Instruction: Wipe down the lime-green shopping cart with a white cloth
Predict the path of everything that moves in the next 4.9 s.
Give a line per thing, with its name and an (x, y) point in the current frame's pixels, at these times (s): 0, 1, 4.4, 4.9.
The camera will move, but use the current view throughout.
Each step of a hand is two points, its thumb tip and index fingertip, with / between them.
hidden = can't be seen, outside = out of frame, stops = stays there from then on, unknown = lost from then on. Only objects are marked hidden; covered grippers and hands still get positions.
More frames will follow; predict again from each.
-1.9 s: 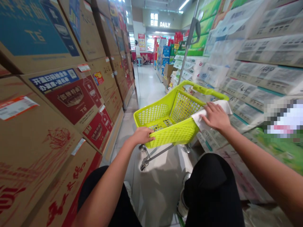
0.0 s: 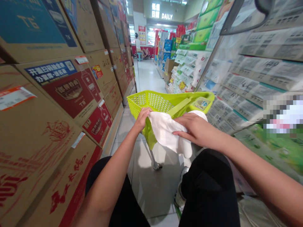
lime-green shopping cart: (167, 108) (164, 116) (171, 116) (163, 116)
white cloth: (174, 131) hidden (181, 129) (179, 135)
left hand: (149, 112)/(152, 116) (141, 107)/(144, 114) (155, 117)/(153, 112) (150, 119)/(144, 114)

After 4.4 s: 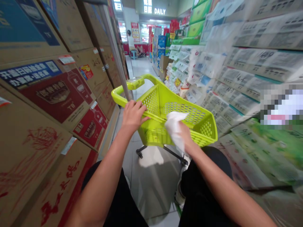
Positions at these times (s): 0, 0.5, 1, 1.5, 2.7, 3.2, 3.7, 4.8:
lime-green shopping cart: (165, 115) (156, 115) (156, 113) (151, 118) (148, 113) (146, 114) (146, 113) (148, 115)
white cloth: (176, 128) (175, 134) (151, 129) (183, 137) (166, 148) hidden hidden (177, 146)
left hand: (148, 117)/(146, 111) (143, 119)/(136, 114) (143, 119)/(138, 116) (138, 120)/(132, 116) (156, 133)/(155, 134) (151, 129)/(148, 132) (148, 130)/(147, 134) (139, 130)/(137, 136)
right hand: (158, 129)/(163, 123) (178, 129)/(183, 129) (152, 123)/(155, 124) (186, 135)/(188, 136) (170, 138)/(167, 137) unknown

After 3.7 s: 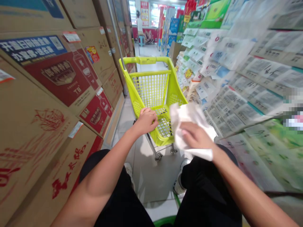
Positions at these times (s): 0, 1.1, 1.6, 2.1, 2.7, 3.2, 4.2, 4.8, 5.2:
lime-green shopping cart: (155, 103) (157, 106) (162, 104) (173, 101) (184, 104) (183, 104) (175, 102) (173, 101) (171, 98)
white cloth: hidden (186, 141) (163, 139) (185, 119) (209, 107) (200, 113) (181, 119) (164, 122) (164, 115)
left hand: (156, 121)/(155, 126) (146, 121)/(144, 127) (159, 139)/(155, 135) (166, 136)/(165, 125) (166, 133)/(168, 125) (163, 132)/(160, 129) (152, 132)/(144, 131) (142, 129)/(137, 128) (145, 124)/(145, 120)

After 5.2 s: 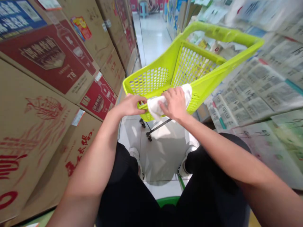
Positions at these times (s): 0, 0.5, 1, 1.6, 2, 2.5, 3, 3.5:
lime-green shopping cart: (178, 79) (171, 72) (169, 73) (169, 72) (170, 73) (170, 73) (170, 75) (174, 75)
white cloth: (168, 101) (169, 92) (176, 88) (169, 96) (187, 84) (189, 82) (188, 86) (175, 89)
left hand: (146, 111)/(147, 106) (146, 105)/(144, 103) (147, 107)/(144, 106) (147, 108)/(145, 107) (148, 107)/(145, 107) (150, 109)/(147, 109) (149, 110)/(147, 108) (131, 100)/(131, 90)
right hand: (162, 99)/(166, 95) (164, 88)/(167, 88) (169, 87)/(170, 87) (165, 87)/(165, 90) (180, 78)/(180, 82) (182, 78)/(184, 82) (180, 79)/(185, 84) (173, 93)/(170, 85)

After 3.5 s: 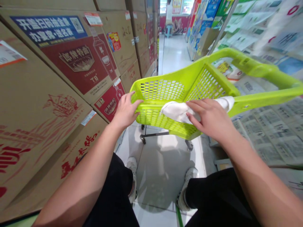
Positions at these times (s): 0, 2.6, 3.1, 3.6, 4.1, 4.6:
lime-green shopping cart: (192, 95) (176, 97) (164, 94) (161, 95) (163, 95) (167, 99)
white cloth: (192, 110) hidden hidden (212, 91) (217, 85) (228, 96)
left hand: (142, 111)/(145, 102) (162, 102)/(163, 100) (142, 89)/(145, 100) (148, 87)/(148, 100) (142, 85)/(145, 99) (142, 81)/(146, 95)

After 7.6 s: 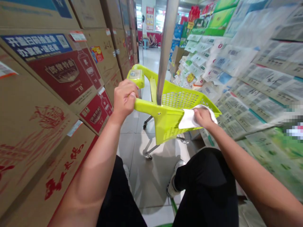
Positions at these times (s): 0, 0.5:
left hand: (136, 91)/(138, 99) (166, 110)/(163, 104)
right hand: (194, 110)/(195, 118) (202, 109)/(201, 116)

